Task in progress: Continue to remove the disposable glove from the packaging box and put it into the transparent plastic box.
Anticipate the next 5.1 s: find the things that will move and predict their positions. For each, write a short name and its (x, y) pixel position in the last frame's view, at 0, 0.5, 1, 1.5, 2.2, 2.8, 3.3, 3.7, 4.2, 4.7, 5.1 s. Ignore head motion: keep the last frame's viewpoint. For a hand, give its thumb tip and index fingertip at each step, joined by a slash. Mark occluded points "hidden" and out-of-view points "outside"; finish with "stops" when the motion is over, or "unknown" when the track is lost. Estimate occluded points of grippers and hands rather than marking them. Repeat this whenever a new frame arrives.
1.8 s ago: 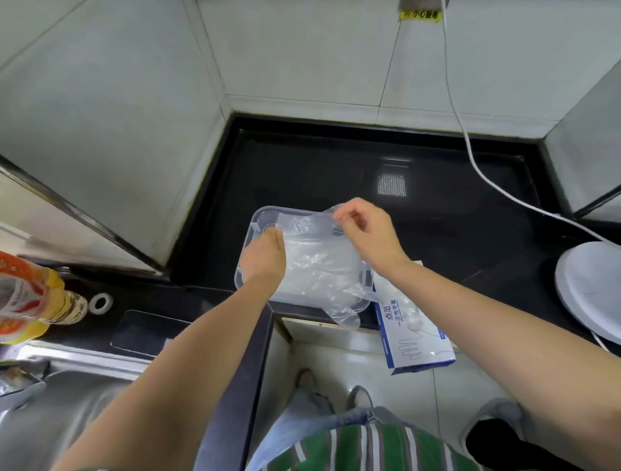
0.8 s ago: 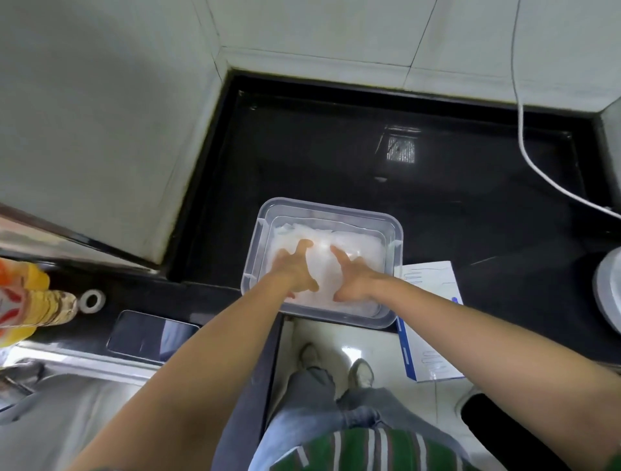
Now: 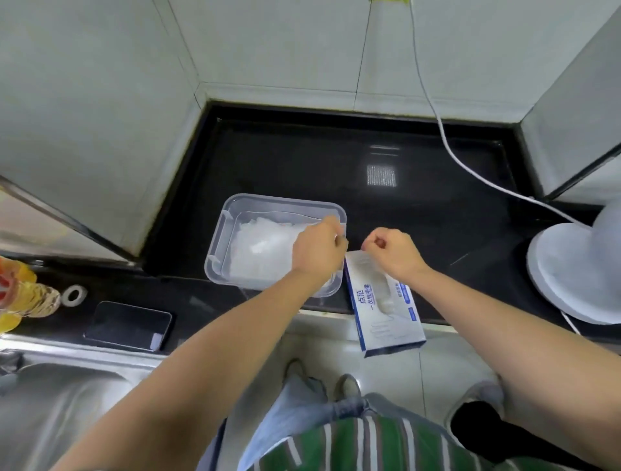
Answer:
clear disposable glove: hidden (381, 290) (394, 274) (408, 253) (326, 215) (290, 232) (293, 251) (285, 246) (284, 254) (282, 255) hidden
left hand: (337, 233)/(338, 232) (367, 292)/(365, 267) (368, 292)/(369, 265) (374, 228)/(387, 235) (283, 216)/(289, 224) (266, 238)/(272, 237) (256, 233)/(266, 220) (257, 231)/(272, 207) (268, 266)/(266, 236) (270, 248)/(267, 233) (347, 233)/(349, 244)
right hand: (368, 244)/(363, 250) (386, 293)/(378, 294) (408, 256)/(405, 259) (415, 241)/(410, 250) (374, 202)/(341, 226) (311, 236)/(308, 215) (315, 201)/(311, 176) (283, 259)/(280, 246) (294, 264)/(299, 237) (292, 238)/(289, 229) (375, 248)/(374, 261)

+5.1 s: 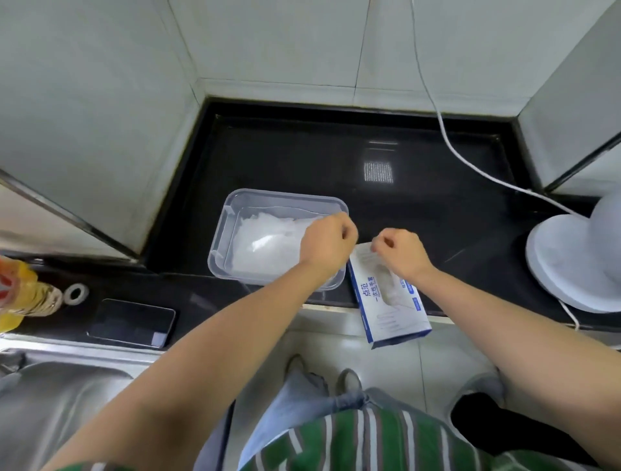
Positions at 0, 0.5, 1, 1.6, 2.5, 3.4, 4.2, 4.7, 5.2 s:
clear disposable glove: hidden (383, 278) (386, 278) (421, 263) (349, 254) (290, 246) (289, 253) hidden hidden
left hand: (349, 226)/(351, 236) (373, 292)/(366, 270) (373, 294)/(372, 283) (404, 256)/(390, 244) (338, 223)/(333, 229) (265, 221)/(265, 207) (277, 281)/(276, 233) (297, 217)/(297, 223) (377, 283)/(372, 267)
right hand: (377, 241)/(376, 253) (388, 280)/(384, 272) (392, 265)/(388, 273) (434, 241)/(422, 248) (352, 245)/(356, 237) (294, 257)/(282, 234) (307, 278)/(296, 232) (326, 214)/(316, 220) (386, 286)/(379, 281)

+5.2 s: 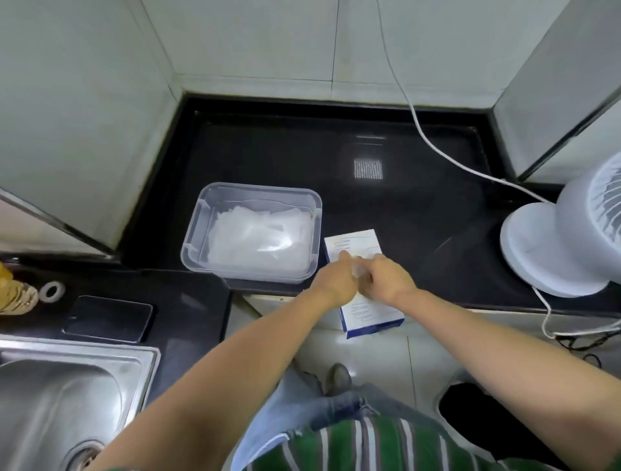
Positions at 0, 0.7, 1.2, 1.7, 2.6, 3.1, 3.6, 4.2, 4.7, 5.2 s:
clear disposable glove: (360, 268) (367, 260) (396, 244) (369, 219) (271, 228) (269, 241) (272, 237) (267, 243) hidden hidden
left hand: (351, 273)/(348, 257) (342, 281)/(348, 269) (377, 253)/(364, 222) (331, 206)/(328, 216) (233, 214)/(236, 210) (235, 214)/(230, 201) (261, 228)/(265, 212) (253, 269)/(255, 224) (305, 202)/(304, 205) (346, 284)/(341, 256)
right hand: (362, 276)/(355, 272) (378, 246)/(377, 254) (400, 231)/(395, 235) (366, 225)/(360, 238) (296, 235)/(296, 222) (272, 201)/(262, 197) (268, 254)/(262, 233) (272, 257)/(283, 225) (331, 205)/(324, 215) (359, 276)/(354, 267)

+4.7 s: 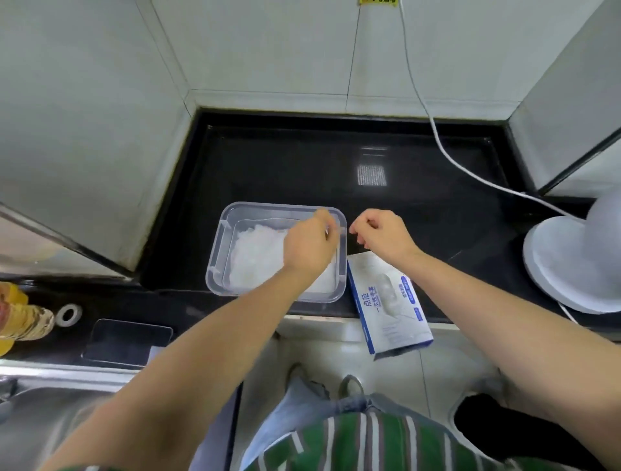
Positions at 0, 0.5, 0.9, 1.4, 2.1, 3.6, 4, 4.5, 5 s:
clear disposable glove: hidden hidden (386, 294) (405, 248) (358, 252) (288, 264) (288, 263) hidden hidden
left hand: (331, 222)/(330, 225) (372, 304)/(365, 275) (373, 304)/(367, 274) (388, 281)/(383, 269) (311, 225)/(321, 226) (279, 259)/(275, 240) (285, 282)/(275, 241) (301, 228)/(297, 222) (383, 285)/(380, 274)
right hand: (359, 225)/(351, 235) (384, 295)/(377, 285) (388, 289)/(385, 293) (428, 246)/(423, 256) (383, 220)/(359, 250) (293, 276)/(288, 251) (288, 276)/(300, 242) (347, 221)/(334, 226) (391, 302)/(387, 303)

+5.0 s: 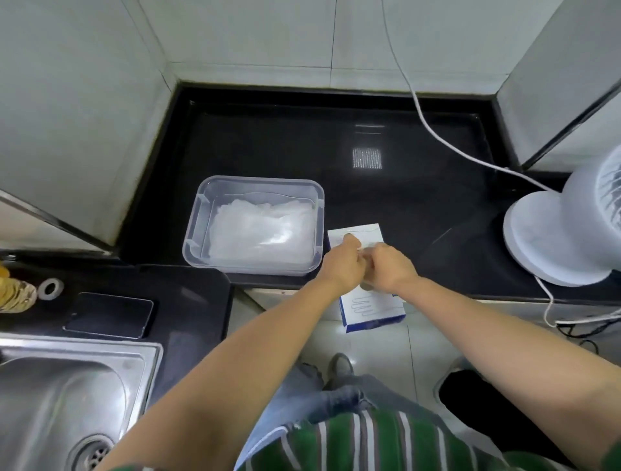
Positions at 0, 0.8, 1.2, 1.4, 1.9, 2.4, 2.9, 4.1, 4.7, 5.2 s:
clear disposable glove: hidden (367, 259) (393, 242) (388, 238) (343, 228) (276, 222) (257, 228) (273, 237) hidden hidden
left hand: (358, 257)/(356, 247) (349, 278)/(350, 249) (348, 270)/(348, 247) (360, 224)/(365, 231) (306, 194)/(310, 199) (235, 200)/(235, 202) (227, 212)/(226, 197) (259, 227)/(253, 208) (360, 254)/(359, 250) (344, 279)/(346, 251)
right hand: (367, 274)/(363, 275) (365, 239)/(367, 241) (393, 207)/(396, 227) (393, 203)/(377, 221) (324, 199)/(330, 193) (328, 191)/(321, 194) (272, 226)/(260, 216) (282, 198)/(273, 201) (369, 272)/(366, 270) (368, 271)/(367, 276)

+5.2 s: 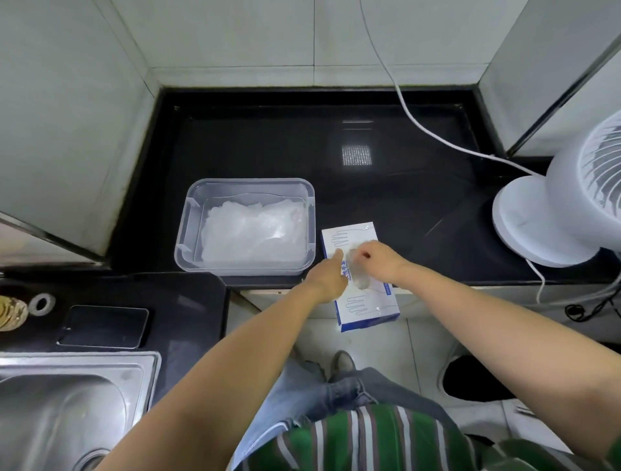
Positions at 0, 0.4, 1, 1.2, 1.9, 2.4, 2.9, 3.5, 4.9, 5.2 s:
clear disposable glove: (357, 264) (371, 229) (351, 229) (330, 229) (268, 240) (258, 236) (265, 227) (261, 236) hidden hidden
clear disposable glove: hidden hidden hidden hidden hidden hidden hidden hidden (357, 269) (357, 247)
left hand: (338, 274)/(339, 246) (339, 274)/(339, 248) (323, 210)/(323, 208) (288, 207)/(293, 211) (242, 219)/(237, 211) (222, 212)/(217, 198) (240, 220)/(247, 202) (246, 263)/(246, 219) (342, 270)/(339, 249) (345, 271)/(344, 255)
right hand: (362, 265)/(362, 269) (393, 213)/(391, 219) (360, 213)/(350, 222) (327, 217)/(324, 231) (290, 214)/(279, 216) (247, 203)/(238, 203) (258, 250)/(255, 232) (270, 260)/(268, 216) (360, 269)/(354, 274) (377, 232)/(373, 233)

